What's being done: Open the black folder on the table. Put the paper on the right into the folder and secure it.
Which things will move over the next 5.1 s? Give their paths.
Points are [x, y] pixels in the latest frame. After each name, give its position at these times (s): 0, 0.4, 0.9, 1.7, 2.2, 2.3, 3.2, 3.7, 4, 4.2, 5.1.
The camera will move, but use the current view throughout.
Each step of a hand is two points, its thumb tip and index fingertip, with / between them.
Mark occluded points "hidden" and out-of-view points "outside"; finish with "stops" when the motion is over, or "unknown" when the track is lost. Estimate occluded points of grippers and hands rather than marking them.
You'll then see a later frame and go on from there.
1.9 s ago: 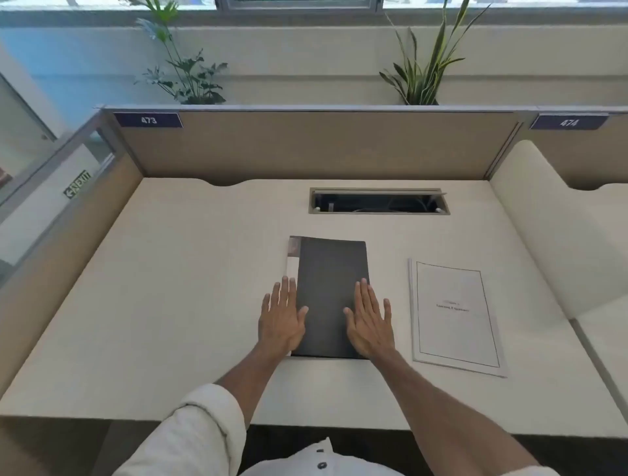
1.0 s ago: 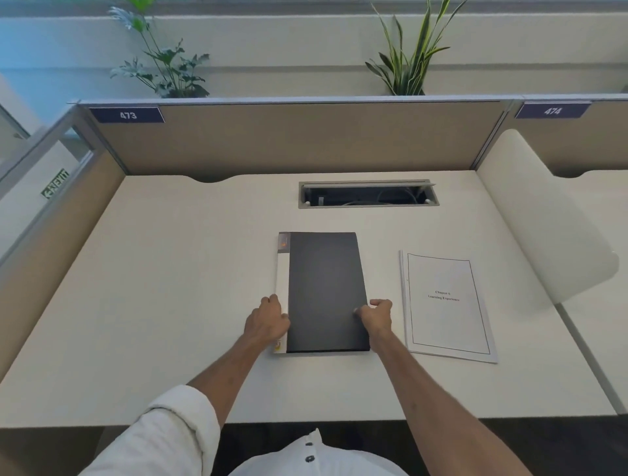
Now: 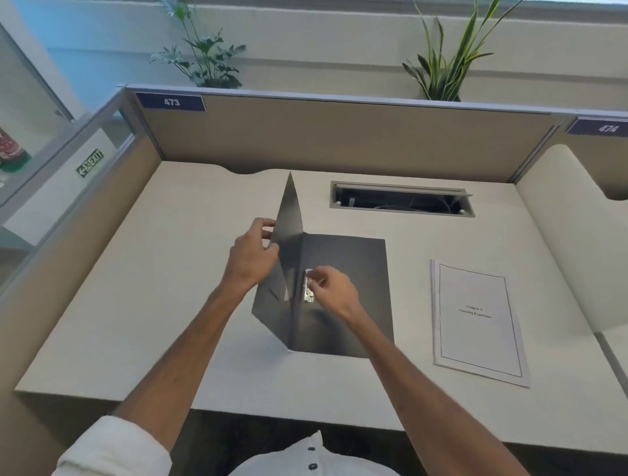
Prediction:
black folder: [319, 292] [301, 289] stops
left hand: [274, 243]/[273, 223] [227, 275]/[214, 238] [229, 297]/[216, 276] [297, 293]/[292, 269] [310, 295]/[304, 270] [310, 296]/[303, 270] [311, 278]/[313, 279] [306, 259]/[307, 263] [301, 268]/[316, 243] [293, 277]/[314, 248] [383, 278]/[381, 253]
right hand: [311, 280]/[307, 278] [311, 316]/[319, 289] [310, 318]/[320, 294] [355, 298]/[361, 276] [348, 303]/[358, 280] [347, 302]/[357, 279] [346, 301]/[356, 279] [347, 301]/[357, 279] [346, 301]/[356, 278] [346, 301]/[356, 278] [430, 309]/[441, 279]

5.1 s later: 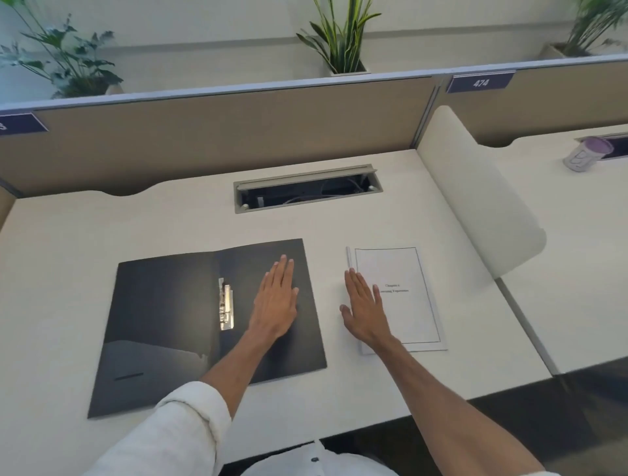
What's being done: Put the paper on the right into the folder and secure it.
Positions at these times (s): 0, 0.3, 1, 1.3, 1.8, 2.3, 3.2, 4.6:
stack of white printed paper: [394, 296] [394, 296] [398, 297] [398, 297] [397, 296] [363, 290] [269, 305] [266, 306]
left hand: [293, 285]/[287, 258] [349, 296]/[341, 270] [368, 302]/[352, 288] [367, 302]/[352, 287] [361, 299]/[351, 284] [323, 298]/[324, 295] [218, 325]/[220, 324] [229, 352]/[226, 335]
right hand: [346, 303]/[352, 270] [395, 298]/[408, 271] [426, 293]/[432, 295] [428, 293]/[430, 294] [430, 293]/[425, 296] [398, 290]/[388, 285] [302, 300]/[297, 300] [303, 299]/[308, 294]

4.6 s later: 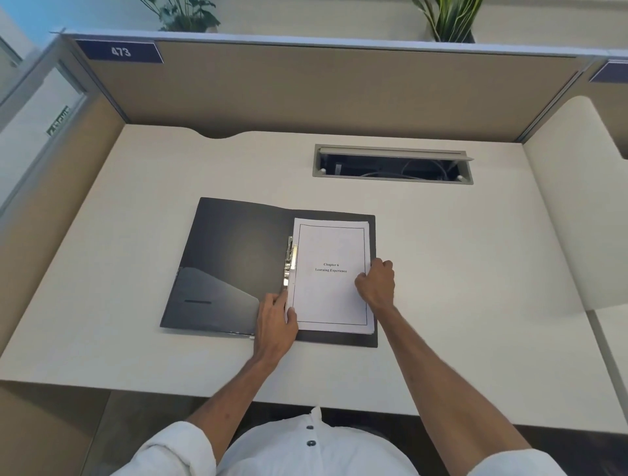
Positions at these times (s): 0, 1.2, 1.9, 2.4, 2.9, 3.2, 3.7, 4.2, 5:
left hand: [289, 307]/[288, 291] [319, 338]/[316, 287] [319, 329]/[314, 281] [320, 328]/[315, 283] [293, 300]/[279, 284] [290, 313]/[281, 301] [293, 320]/[288, 309] stops
right hand: [368, 277]/[373, 273] [348, 238]/[339, 221] [338, 224]/[330, 218] [331, 223]/[327, 215] [380, 280]/[370, 271] [395, 320]/[383, 309] [387, 329]/[374, 319] [385, 327]/[374, 320] [386, 323]/[374, 318]

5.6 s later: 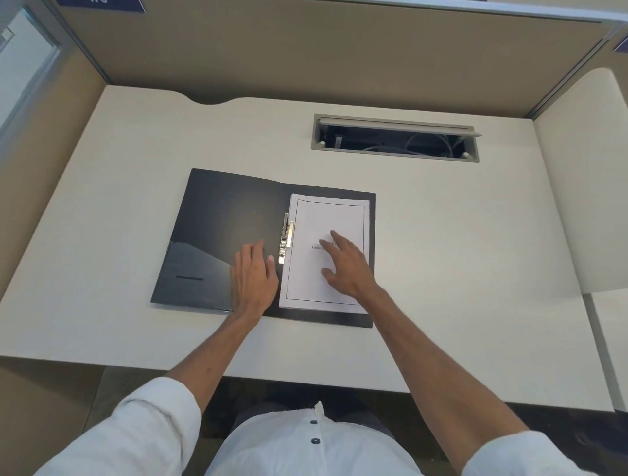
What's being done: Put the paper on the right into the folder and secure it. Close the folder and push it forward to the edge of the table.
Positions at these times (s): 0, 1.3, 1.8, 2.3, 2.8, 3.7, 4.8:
black folder: [273, 247] [273, 247] [273, 247] [273, 247] [273, 247] [274, 250] [312, 268]
left hand: [268, 257]/[262, 246] [280, 218]/[282, 217] [276, 244]/[279, 244] [282, 254]/[276, 223] [282, 254]/[272, 224] [175, 243]/[166, 233] [288, 245]/[293, 211]
right hand: [324, 269]/[324, 240] [316, 260]/[316, 232] [316, 261]/[317, 232] [316, 260]/[317, 232] [316, 260]/[316, 232] [235, 265]/[237, 232] [317, 217]/[298, 222]

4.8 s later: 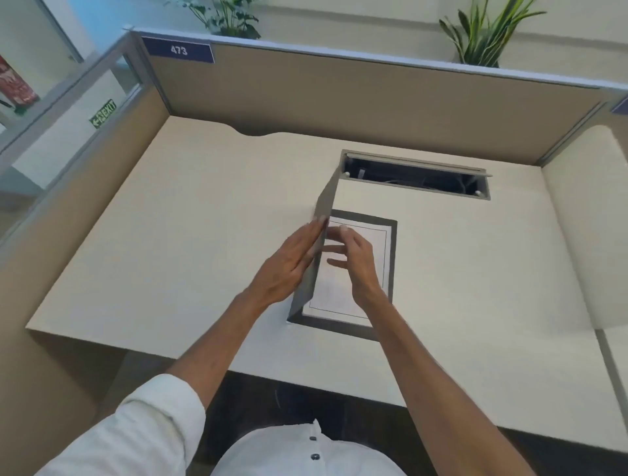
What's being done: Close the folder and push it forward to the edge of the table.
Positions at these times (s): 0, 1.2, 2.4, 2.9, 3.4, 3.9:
black folder: [336, 270] [358, 271] [287, 212] [288, 181] [293, 165] [295, 162]
left hand: [316, 247]/[324, 218] [336, 293]/[337, 265] [267, 237]/[267, 213] [268, 206]/[270, 185] [275, 189]/[277, 168] [276, 187]/[279, 166]
right hand: [343, 226]/[326, 230] [371, 299]/[377, 274] [290, 242]/[301, 216] [290, 210]/[302, 189] [295, 192]/[307, 172] [296, 191]/[307, 171]

